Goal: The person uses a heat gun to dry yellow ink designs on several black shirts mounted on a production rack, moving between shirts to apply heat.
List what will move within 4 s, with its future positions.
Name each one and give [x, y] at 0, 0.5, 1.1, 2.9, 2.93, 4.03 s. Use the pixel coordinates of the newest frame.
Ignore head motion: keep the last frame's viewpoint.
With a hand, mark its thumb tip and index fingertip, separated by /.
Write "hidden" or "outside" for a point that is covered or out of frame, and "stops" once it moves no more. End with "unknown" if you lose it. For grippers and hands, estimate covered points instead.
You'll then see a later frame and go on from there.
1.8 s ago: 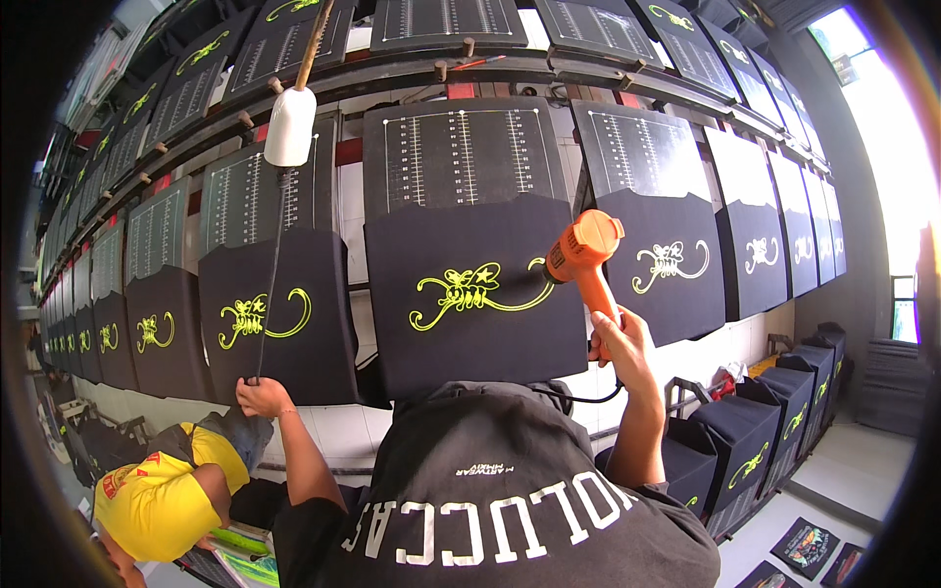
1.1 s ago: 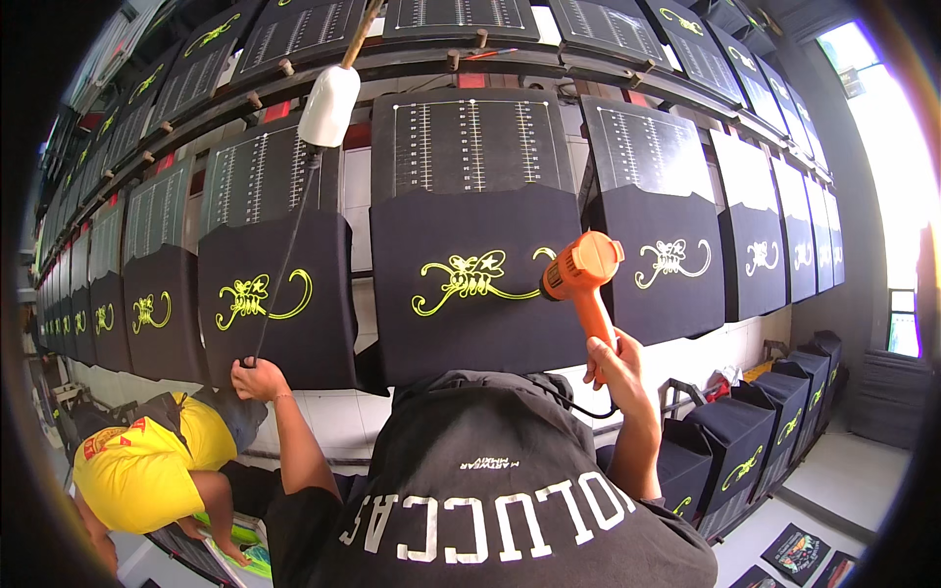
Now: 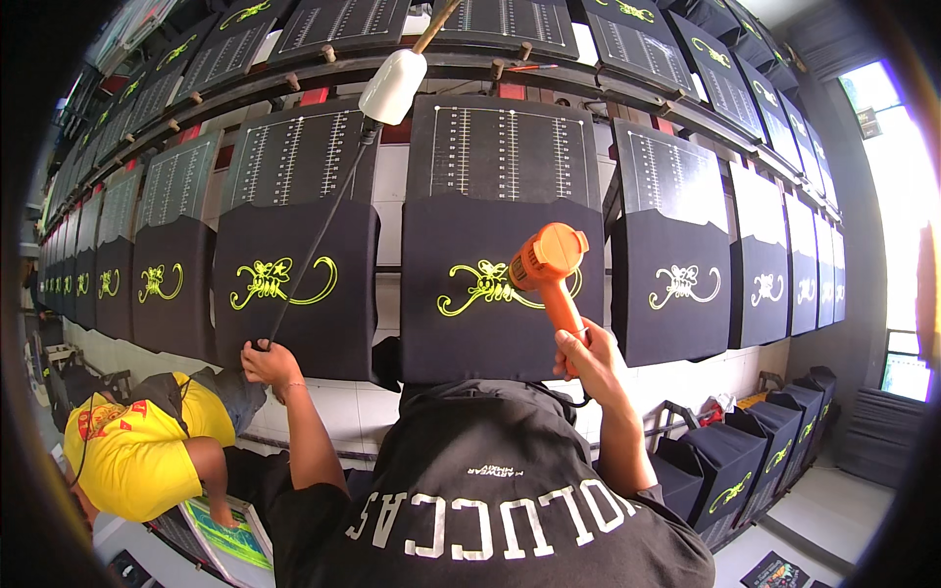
orange heat gun: [550, 263] [541, 247] [546, 244] [507, 256] [501, 255] [512, 259]
power cord with white socket: [393, 88] [442, 113] [453, 107] [486, 100] stops
right hand: [557, 333]/[557, 337] [547, 311]/[549, 319] [556, 302]/[555, 317] [518, 322]/[522, 331] [513, 321]/[517, 329] [521, 324]/[527, 330]

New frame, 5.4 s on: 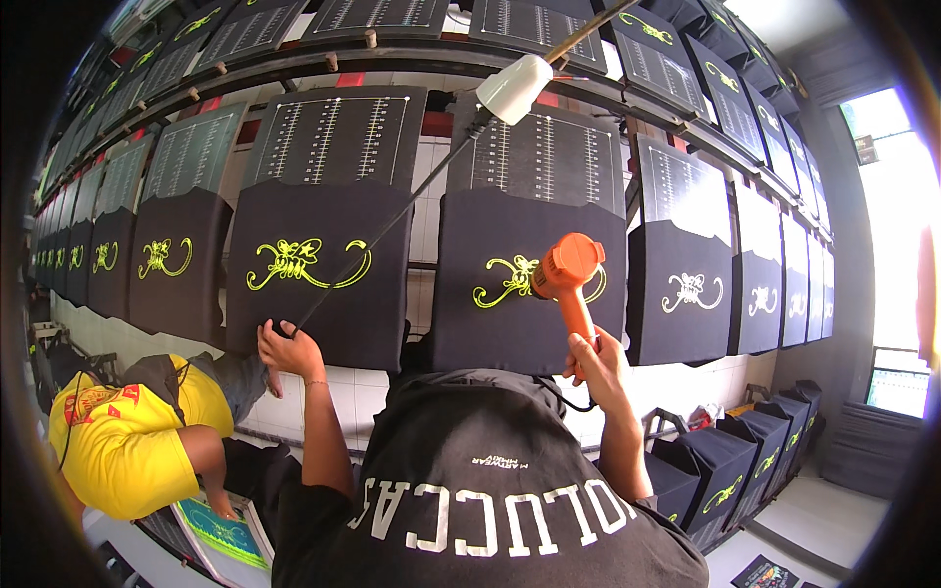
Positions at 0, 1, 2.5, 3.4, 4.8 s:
orange heat gun: [569, 272] [509, 285] [596, 284] [340, 216] [354, 235]
power cord with white socket: [515, 90] [517, 84] [471, 97] [222, 110] [289, 131]
left hand: [281, 326]/[268, 322] [281, 323]/[269, 321] [258, 334]/[249, 329] [166, 321]/[168, 333] [166, 315]/[167, 332]
right hand: [574, 333]/[571, 337] [533, 347]/[534, 351] [606, 339]/[599, 343] [337, 281]/[349, 295] [346, 299]/[355, 315]

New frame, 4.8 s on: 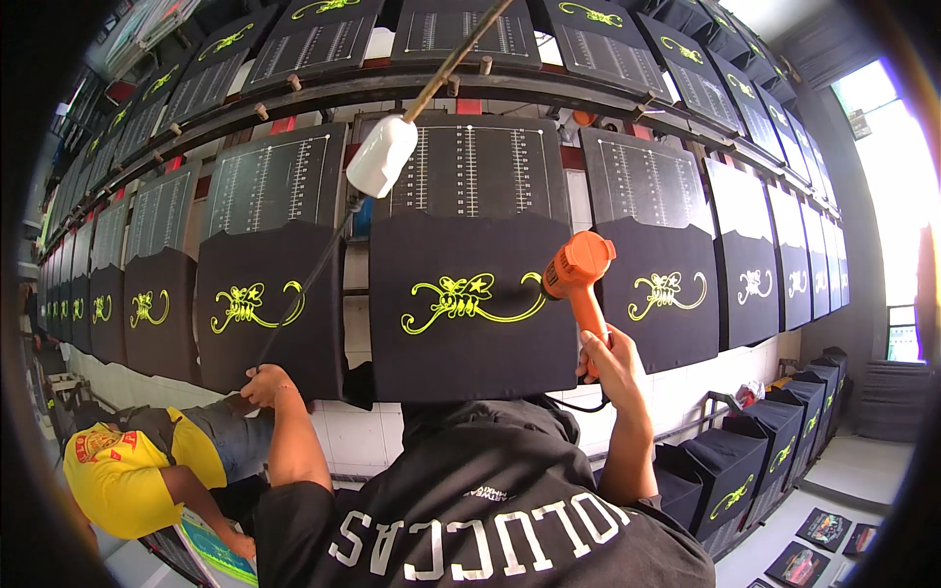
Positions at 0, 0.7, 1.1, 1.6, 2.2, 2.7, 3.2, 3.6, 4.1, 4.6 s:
orange heat gun: [578, 270] [562, 299] [545, 300] [512, 292] [493, 258] [506, 249] [510, 270] [482, 258] [449, 247] [412, 258]
power cord with white socket: [382, 157] [386, 136] [374, 110] [414, 124] [420, 115] [413, 109] [425, 117] [426, 104] [441, 107] [453, 109]
right hand: [585, 330]/[584, 343] [574, 363]/[573, 367] [560, 369]/[558, 367] [536, 359]/[536, 360] [515, 326]/[520, 334] [525, 315]/[529, 325] [531, 334]/[535, 342] [508, 324]/[513, 332] [482, 313]/[489, 320] [452, 318]/[464, 323]

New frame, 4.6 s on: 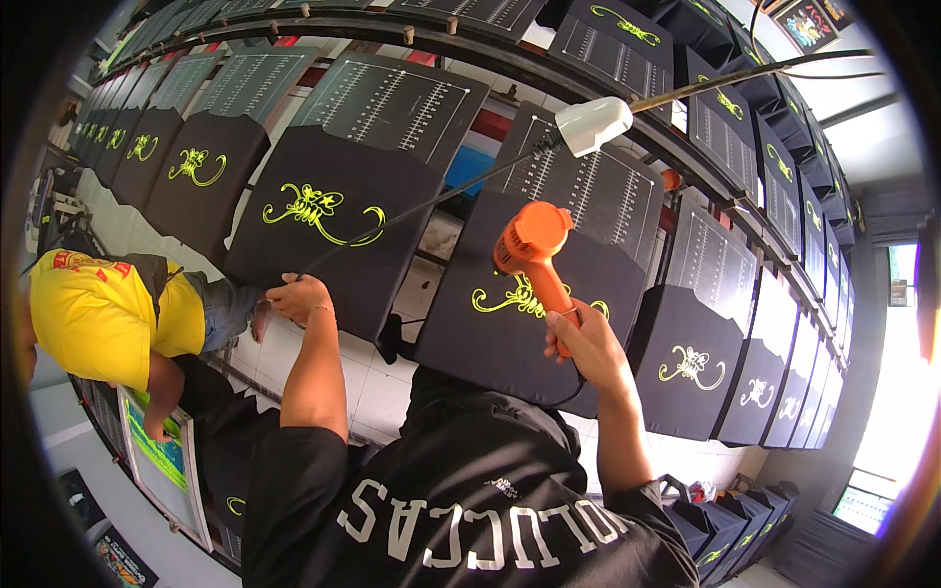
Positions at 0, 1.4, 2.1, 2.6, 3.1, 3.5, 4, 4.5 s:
orange heat gun: [532, 244] [590, 301] [576, 301] [572, 280] [555, 280] [546, 290] [507, 292] [515, 276]
power cord with white socket: [593, 126] [505, 176] [510, 172] [502, 92] [530, 123] [542, 125] [548, 118] [532, 122]
left hand: [286, 276]/[275, 295] [259, 282]/[242, 284] [257, 255]/[244, 252] [259, 255]/[243, 254] stops
right hand: [549, 314]/[550, 322] [581, 360]/[572, 368] [557, 363]/[549, 369] [546, 341]/[541, 344] [535, 345]/[531, 349] [530, 360]/[526, 364] [503, 364]/[501, 370] [508, 347]/[506, 350]

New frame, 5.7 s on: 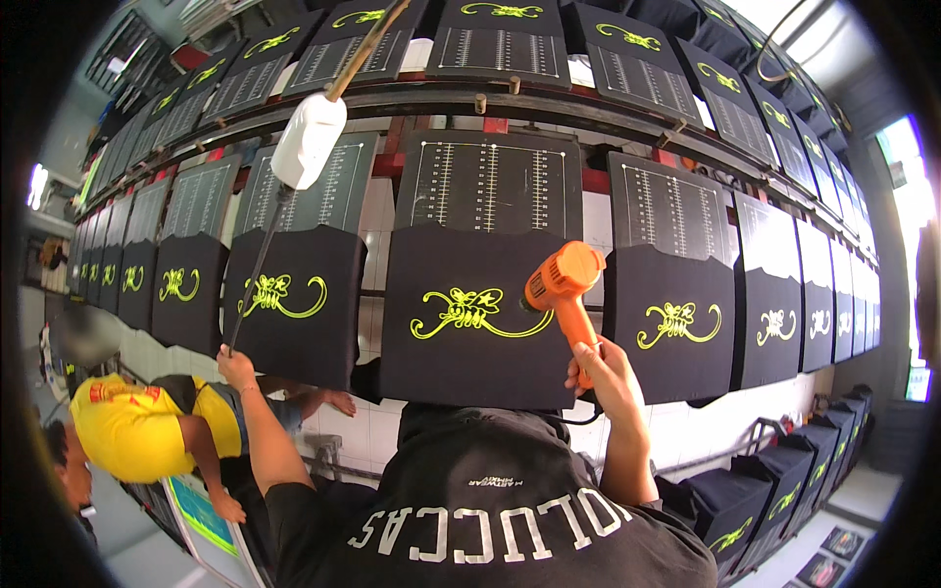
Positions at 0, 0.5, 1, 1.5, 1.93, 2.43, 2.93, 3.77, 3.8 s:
orange heat gun: [563, 281] [557, 274] [565, 270] [577, 288] [576, 304] [553, 319] [514, 316] [504, 288] [507, 288]
power cord with white socket: [309, 143] [269, 195] [329, 141] [361, 181] [360, 179] [243, 211] [180, 229] [219, 229] [222, 227]
left hand: [222, 343]/[222, 352] [195, 349]/[209, 360] [209, 323]/[213, 340] [227, 325]/[224, 331] [288, 306]/[282, 308] [229, 310]/[228, 313] [200, 318]/[202, 326] [219, 324]/[218, 325] [220, 323]/[218, 324]
right hand: [578, 343]/[572, 350] [559, 333]/[556, 346] [562, 328]/[560, 340] [569, 344]/[568, 354] [569, 362]/[566, 370] [549, 382]/[547, 388] [514, 378]/[516, 381] [507, 348]/[511, 361] [508, 348]/[511, 360]

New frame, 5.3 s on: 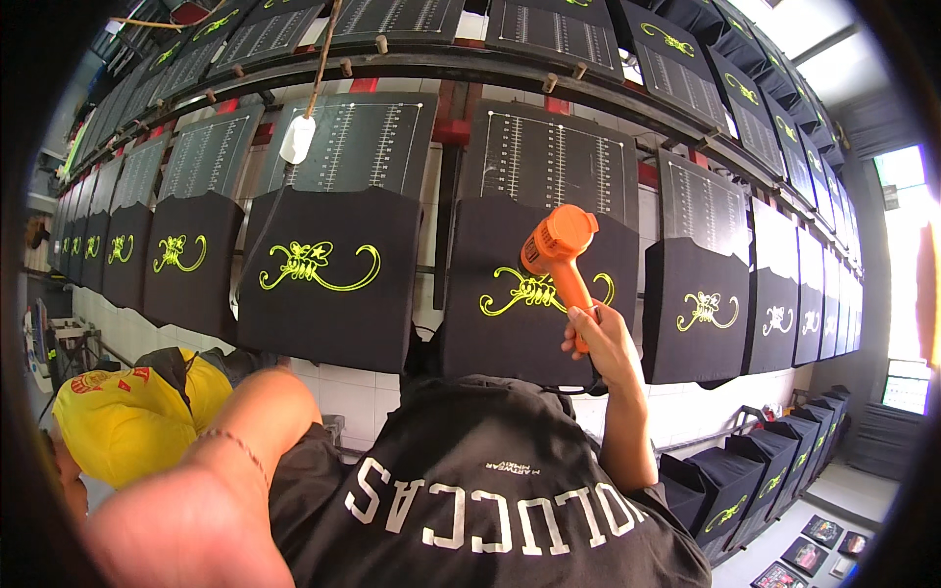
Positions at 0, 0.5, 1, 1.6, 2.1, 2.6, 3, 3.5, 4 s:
orange heat gun: [559, 245] [575, 267] [588, 284] [576, 281] [557, 268] [553, 260] [531, 247] [548, 250] [599, 280]
right hand: [572, 306]/[569, 314] [587, 329]/[584, 337] [605, 345]/[600, 351] [590, 347]/[586, 346] [577, 332]/[574, 333] [568, 325]/[567, 328] [546, 313]/[546, 321] [547, 315]/[547, 323] [591, 338]/[584, 342]

